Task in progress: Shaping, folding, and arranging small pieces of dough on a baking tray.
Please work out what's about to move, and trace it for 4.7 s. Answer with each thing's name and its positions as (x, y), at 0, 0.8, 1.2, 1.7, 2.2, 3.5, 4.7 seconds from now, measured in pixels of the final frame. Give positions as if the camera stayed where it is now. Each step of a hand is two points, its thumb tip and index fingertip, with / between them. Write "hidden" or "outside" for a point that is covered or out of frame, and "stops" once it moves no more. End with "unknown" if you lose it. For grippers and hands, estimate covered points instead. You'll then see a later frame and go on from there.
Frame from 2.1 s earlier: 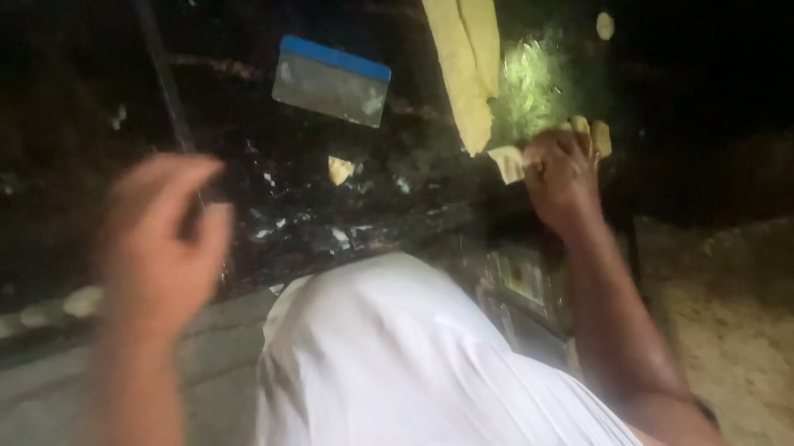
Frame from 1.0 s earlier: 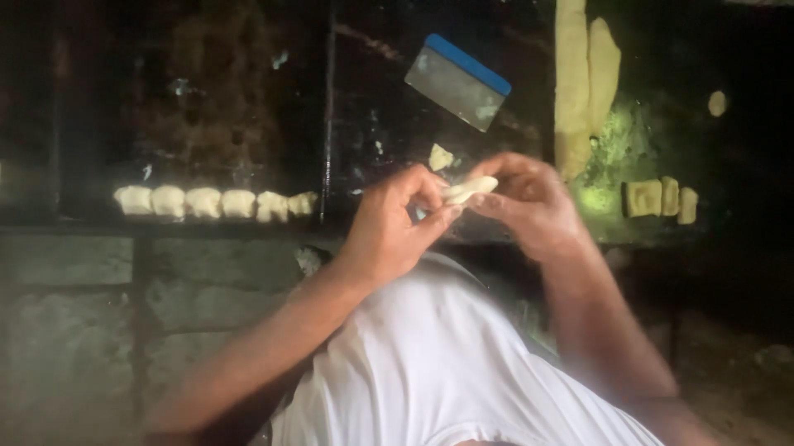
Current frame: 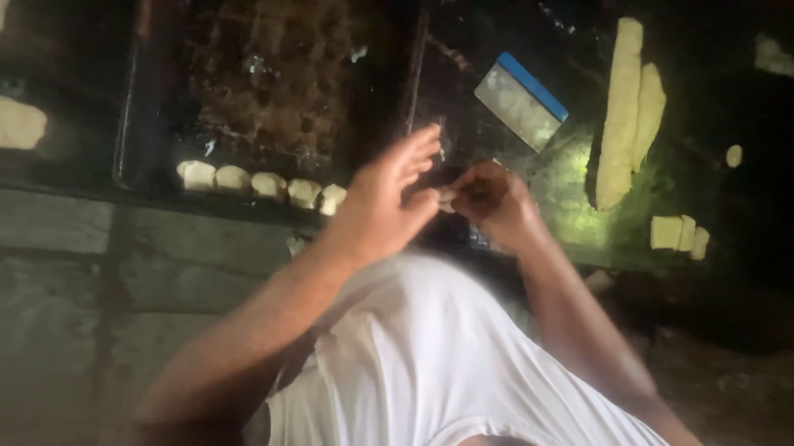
small dough piece: (447, 197) (225, 186) (128, 217) (112, 177) stops
small dough piece: (666, 232) (666, 232) (666, 232) (666, 232) (668, 244) (467, 213) (436, 212)
left hand: (433, 196)/(429, 124) (131, 220)/(109, 197) (89, 261)/(63, 237) (202, 218)/(178, 201) (229, 165)/(233, 151) (446, 214)/(457, 209) (423, 209)/(414, 216)
right hand: (454, 201)/(456, 187) (309, 164)/(301, 149) (202, 189)/(207, 181) (317, 144)/(309, 132) (688, 234)/(682, 215) (483, 219)/(475, 214) (444, 204)/(442, 195)

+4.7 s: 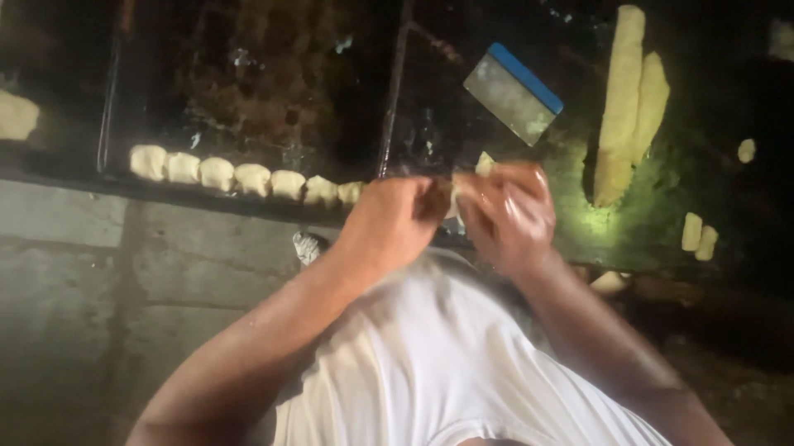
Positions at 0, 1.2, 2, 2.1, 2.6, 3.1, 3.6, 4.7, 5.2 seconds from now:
long dough strip: (619, 105) (619, 105) (619, 105) (619, 105) (619, 105) (619, 105) (619, 105) (619, 105) (622, 128)
small dough piece: (454, 201) (394, 175) (348, 177) stops
narrow dough offcut: (691, 232) (691, 232) (691, 232) (691, 232) (691, 232) (689, 254) hidden hidden hidden
left hand: (442, 198)/(432, 205) (387, 171)/(396, 163) (337, 172)/(343, 161) (337, 154)/(342, 145) (334, 161)/(333, 154) (387, 164)/(392, 135) (385, 162)/(395, 139) (358, 188)/(366, 161) (480, 211)/(489, 187)
right hand: (463, 192)/(461, 182) (511, 207)/(508, 195) (576, 230)/(573, 218) (575, 231)/(571, 218) (638, 252)/(639, 232) (683, 258)/(686, 254) (674, 254)/(694, 239) (706, 214)/(682, 184) (646, 47)/(661, 4)

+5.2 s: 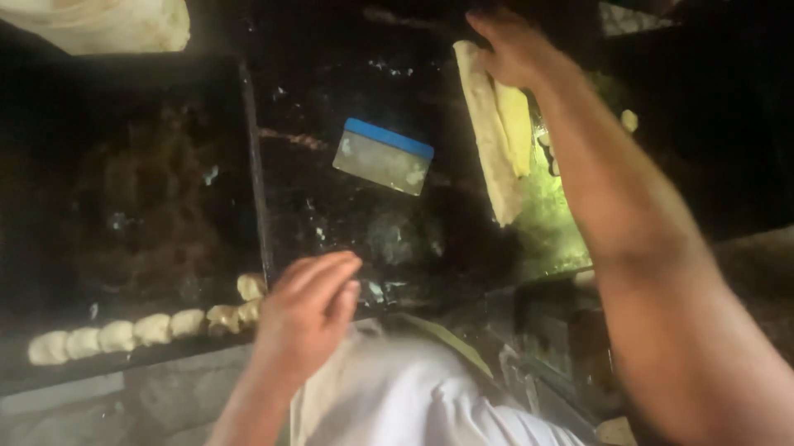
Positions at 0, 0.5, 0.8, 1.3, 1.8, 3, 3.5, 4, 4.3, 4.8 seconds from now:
long dough strip: (485, 130) (525, 282) (667, 216) (624, 207) (628, 207) (623, 205) (619, 205) (610, 213) (544, 236) (544, 236)
left hand: (345, 281)/(344, 256) (473, 217)/(504, 171) (546, 235)/(552, 199) (561, 236)/(554, 203) (540, 217)/(536, 198) (510, 211)/(513, 205) (485, 205)/(489, 197) (454, 216)/(444, 207) (436, 202)/(437, 185) (334, 270)/(331, 240)
right hand: (476, 52)/(470, 12) (596, 323)/(586, 275) (777, 215)/outside (678, 207)/(671, 196) (629, 223)/(633, 197) (541, 231)/(550, 200) (507, 229)/(504, 204) (459, 247)/(466, 205) (437, 258)/(448, 208) (509, 221)/(486, 227)

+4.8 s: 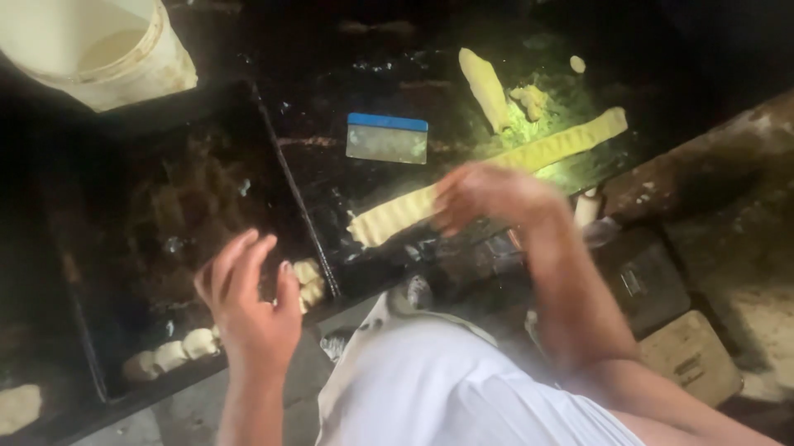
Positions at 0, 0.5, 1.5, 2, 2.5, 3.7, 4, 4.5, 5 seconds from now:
blue-handled dough scraper: (387, 139) (387, 139) (315, 193) (418, 186) (473, 169) (579, 135) (632, 121) (635, 129) (637, 136)
cut dough portion: hidden hidden hidden (262, 262) (262, 262) (262, 262) (253, 276) (236, 279) (345, 239)
left hand: (282, 269)/(269, 241) (243, 308)/(229, 285) (232, 320)/(213, 299) (242, 302)/(227, 279) (240, 300)/(228, 278) (257, 274)/(258, 250) (252, 281)/(256, 243) (249, 294)/(244, 254) (320, 259)/(324, 240)
right hand: (450, 192)/(435, 204) (552, 127)/(540, 139) (375, 161)/(392, 104) (441, 171)/(447, 138) (489, 152)/(491, 133) (586, 124)/(597, 108) (640, 106)/(649, 102) (514, 242)/(495, 184) (495, 279)/(491, 205)

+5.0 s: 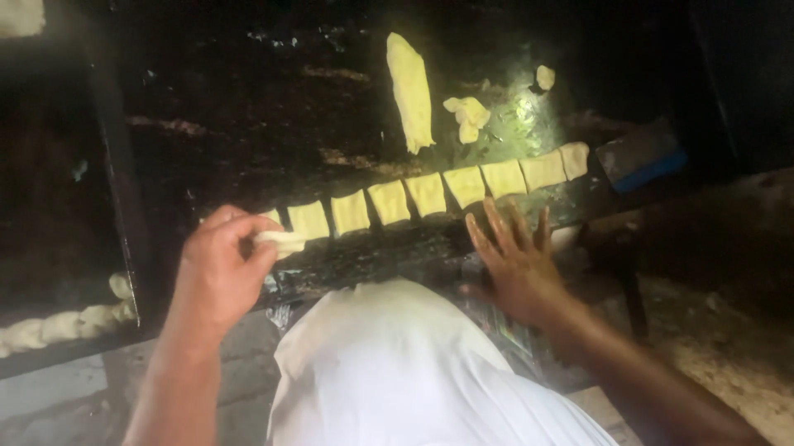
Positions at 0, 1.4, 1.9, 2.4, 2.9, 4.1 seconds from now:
cut dough portion: (280, 242) (187, 282) (206, 284) (232, 299) (209, 290) (222, 281)
left hand: (271, 246)/(278, 226) (251, 260)/(272, 241) (245, 279)/(249, 271) (279, 275)/(290, 255) (254, 280)/(267, 252) (250, 270)/(254, 247)
right hand: (460, 288)/(467, 211) (271, 278)/(265, 265) (287, 233)/(279, 215) (288, 249)/(282, 252) (287, 297)/(278, 275) (327, 272)/(311, 255)

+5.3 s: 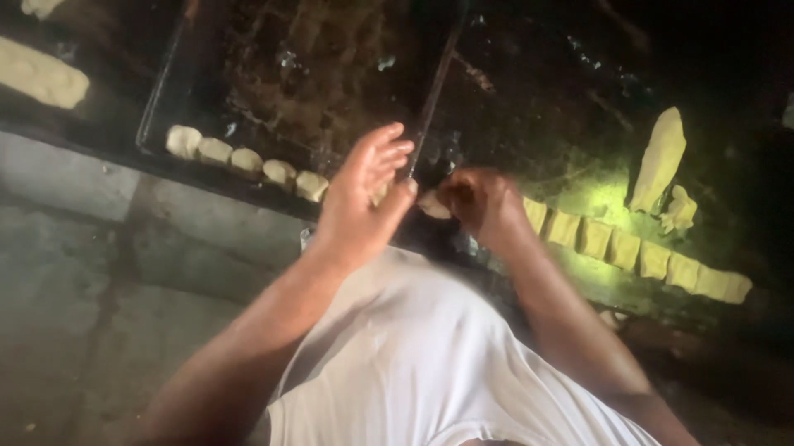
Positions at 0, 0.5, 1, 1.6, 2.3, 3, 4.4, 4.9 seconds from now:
lumpy dough offcut: (677, 209) (677, 209) (677, 209) (677, 209) (677, 209) (627, 179) hidden hidden
cut dough portion: (378, 192) (376, 161) (373, 135) stops
cut dough portion: (503, 177) (503, 177) (503, 177) (503, 177) (555, 206) (484, 180) (559, 200) (584, 228)
left hand: (410, 184)/(395, 127) (426, 192)/(421, 186) (433, 149)/(429, 127) (425, 152)/(427, 141) (496, 213)/(506, 198) (471, 194)/(465, 154) (520, 207)/(537, 199) (525, 208)/(527, 202)
right hand: (449, 194)/(446, 193) (479, 214)/(482, 195) (485, 194)/(485, 171) (582, 205)/(582, 193) (517, 219)/(518, 206) (619, 201)/(638, 188) (530, 207)/(542, 198) (531, 220)/(539, 213)

